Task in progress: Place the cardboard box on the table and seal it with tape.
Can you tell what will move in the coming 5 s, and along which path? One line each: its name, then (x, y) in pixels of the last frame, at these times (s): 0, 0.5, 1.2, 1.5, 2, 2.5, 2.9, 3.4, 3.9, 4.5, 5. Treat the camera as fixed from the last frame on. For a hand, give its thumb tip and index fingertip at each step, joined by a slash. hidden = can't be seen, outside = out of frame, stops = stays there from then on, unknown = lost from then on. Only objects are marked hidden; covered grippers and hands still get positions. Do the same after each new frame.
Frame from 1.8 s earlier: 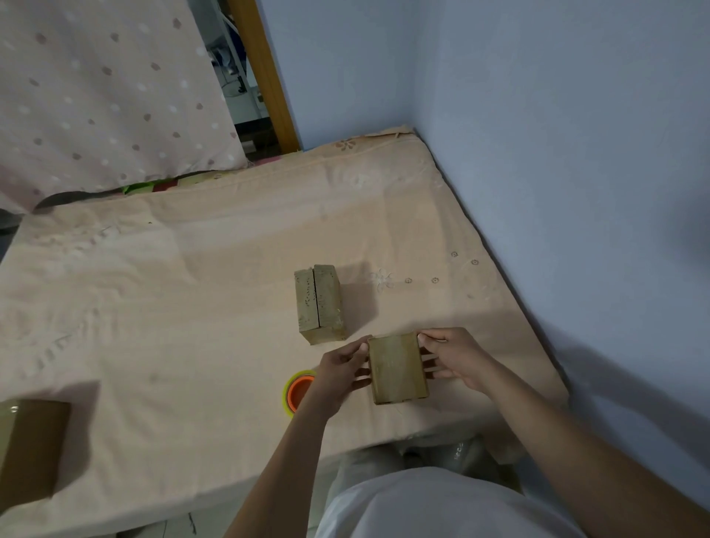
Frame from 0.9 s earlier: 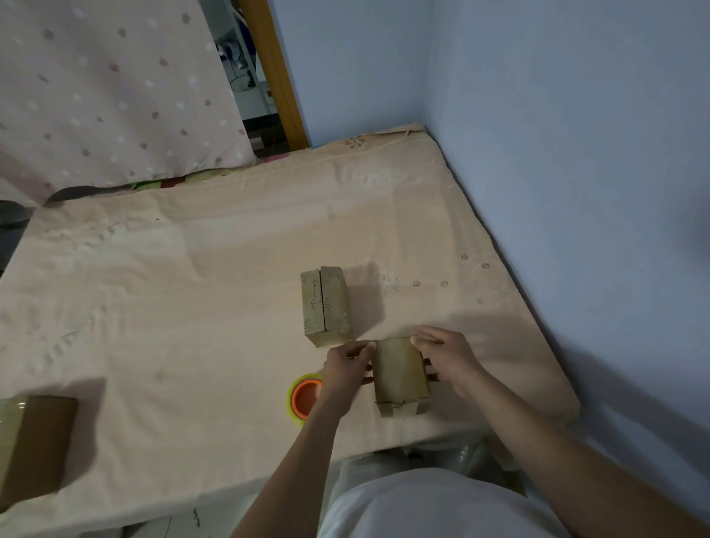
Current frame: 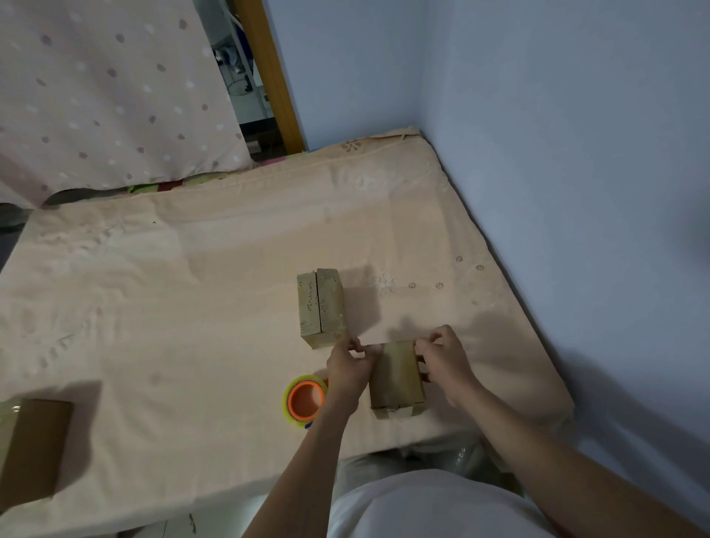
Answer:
small plain cardboard box: (396, 378) (395, 379) (396, 381) (392, 367) (398, 363) (410, 366) (405, 378) (402, 367) (401, 367) (406, 374) (406, 374)
orange and blue tape dispenser: (306, 399) (306, 399) (306, 399) (306, 399) (306, 399) (306, 399) (306, 399) (306, 399) (315, 391) (338, 394) (346, 404)
left hand: (378, 343)/(363, 349) (375, 340)/(376, 361) (365, 341)/(372, 359) (366, 330)/(364, 330) (393, 374)/(377, 326) (390, 348)/(377, 316) (390, 377)/(381, 372) (392, 363)/(381, 361) (334, 406)/(310, 391) (317, 364)/(319, 385) (318, 366)/(315, 389)
right hand: (414, 341)/(420, 340) (404, 340)/(401, 359) (411, 335)/(410, 347) (406, 324)/(409, 341) (416, 366)/(440, 370) (421, 375)/(436, 375) (409, 347)/(407, 340) (404, 368)/(412, 366) (400, 364)/(411, 361) (375, 345)/(371, 349) (382, 373)/(373, 367)

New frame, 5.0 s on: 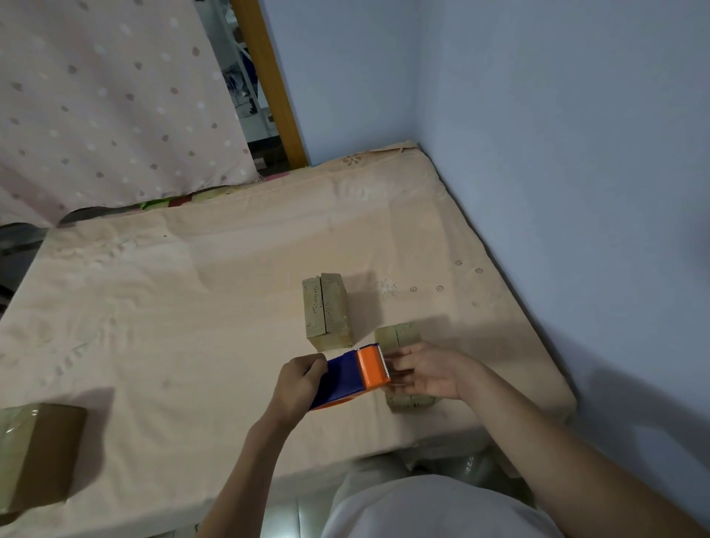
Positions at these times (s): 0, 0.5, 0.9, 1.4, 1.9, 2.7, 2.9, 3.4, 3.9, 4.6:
orange and blue tape dispenser: (349, 376) (340, 380) (343, 378) (343, 375) (346, 385) (355, 383) (363, 387) (367, 399) (368, 409) (343, 407)
left hand: (324, 361)/(321, 383) (321, 366)/(330, 376) (325, 364)/(333, 372) (325, 361)/(333, 367) (323, 366)/(332, 382) (350, 365)/(339, 383) (356, 376)/(339, 388) (358, 379)/(352, 392) (362, 386)/(355, 396) (354, 387)/(332, 398)
right hand: (385, 368)/(376, 363) (370, 361)/(361, 351) (375, 367)/(365, 363) (377, 371)/(367, 364) (394, 381)/(389, 375) (399, 379)/(395, 378) (408, 377)/(403, 374) (414, 376)/(413, 375) (430, 380)/(434, 384) (437, 384)/(444, 389)

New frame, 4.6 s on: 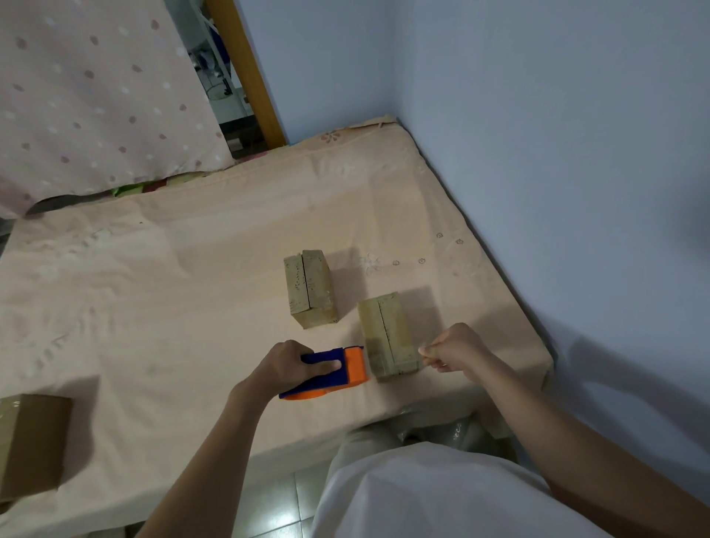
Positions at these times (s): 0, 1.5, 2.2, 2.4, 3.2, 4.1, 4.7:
orange and blue tape dispenser: (325, 373) (336, 372) (320, 374) (305, 379) (295, 344) (293, 362) (293, 362)
left hand: (339, 358)/(318, 370) (349, 363)/(326, 374) (333, 366)/(310, 380) (321, 368)/(293, 383) (311, 339)/(300, 346) (370, 372)/(373, 372) (371, 369)/(369, 366)
right hand: (420, 350)/(427, 354) (431, 344)/(431, 348) (392, 358)/(416, 347) stops

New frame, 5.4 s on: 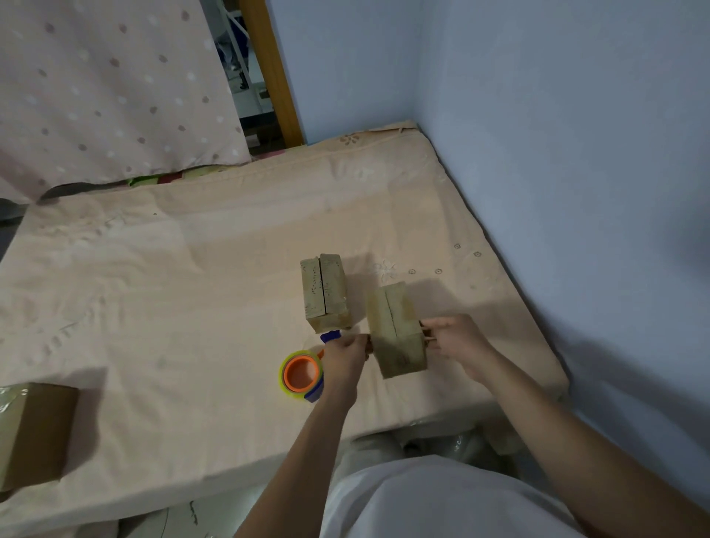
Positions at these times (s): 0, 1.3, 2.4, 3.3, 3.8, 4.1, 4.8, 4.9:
small plain cardboard box: (396, 331) (392, 359) (392, 361) (393, 363) (394, 364) (393, 363) (402, 347) (400, 346)
left hand: (360, 338)/(368, 341) (369, 332)/(368, 333) (374, 326)/(364, 340) (361, 320)/(358, 345) (364, 327)/(362, 340) (354, 340)/(355, 346) (398, 354)/(376, 337) (402, 351)/(379, 344)
right hand: (434, 335)/(416, 327) (402, 326)/(405, 321) (400, 319)/(410, 333) (392, 317)/(404, 338) (397, 320)/(408, 336) (417, 330)/(413, 336) (408, 349)/(411, 346) (406, 349)/(408, 348)

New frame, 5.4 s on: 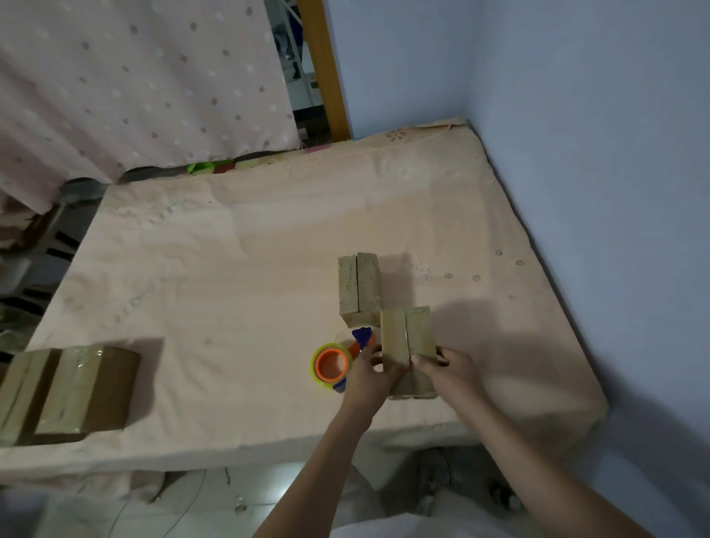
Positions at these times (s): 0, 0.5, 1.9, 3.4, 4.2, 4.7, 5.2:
small plain cardboard box: (408, 351) (267, 377) (114, 372) (125, 384) (131, 385) stops
left hand: (406, 359)/(388, 341) (262, 387)/(252, 371) (98, 381)/(113, 373) outside (48, 347)/(70, 327) (153, 324)/(170, 306) (273, 297)/(278, 282)
right hand: (413, 352)/(416, 347) (271, 382)/(281, 377) (90, 386)/(127, 376) (117, 388)/(139, 382) (65, 354)/(98, 332) (178, 333)/(210, 321) (293, 299)/(317, 288)

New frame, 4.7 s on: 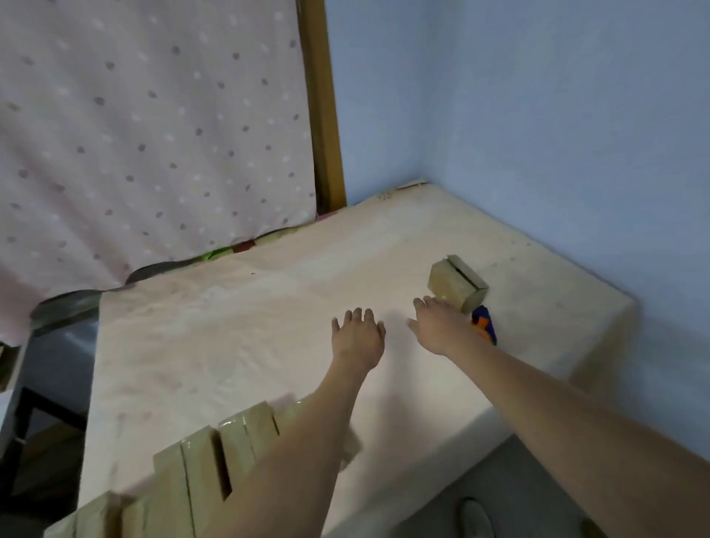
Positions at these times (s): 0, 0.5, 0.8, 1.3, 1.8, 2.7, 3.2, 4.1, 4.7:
small cardboard box with printed markings: (457, 284) (457, 284) (454, 283) (452, 291) (456, 281) (526, 313) (527, 308) (534, 300) (565, 281)
orange and blue tape dispenser: (484, 325) (484, 325) (484, 325) (484, 325) (484, 325) (484, 325) (484, 325) (475, 313) (529, 273)
left hand: (377, 322)/(366, 313) (451, 276)/(436, 272) (451, 267)/(437, 265) (450, 273)/(438, 279) (469, 266)/(461, 273) (524, 301)/(509, 314) (522, 296)/(511, 305) (473, 317)/(476, 325) (519, 257)/(521, 275)
right hand: (409, 317)/(420, 305) (468, 271)/(470, 265) (468, 261)/(469, 257) (466, 268)/(472, 268) (478, 265)/(479, 269) (548, 291)/(528, 282) (550, 288)/(540, 276) (545, 285)/(545, 287) (546, 256)/(540, 263)

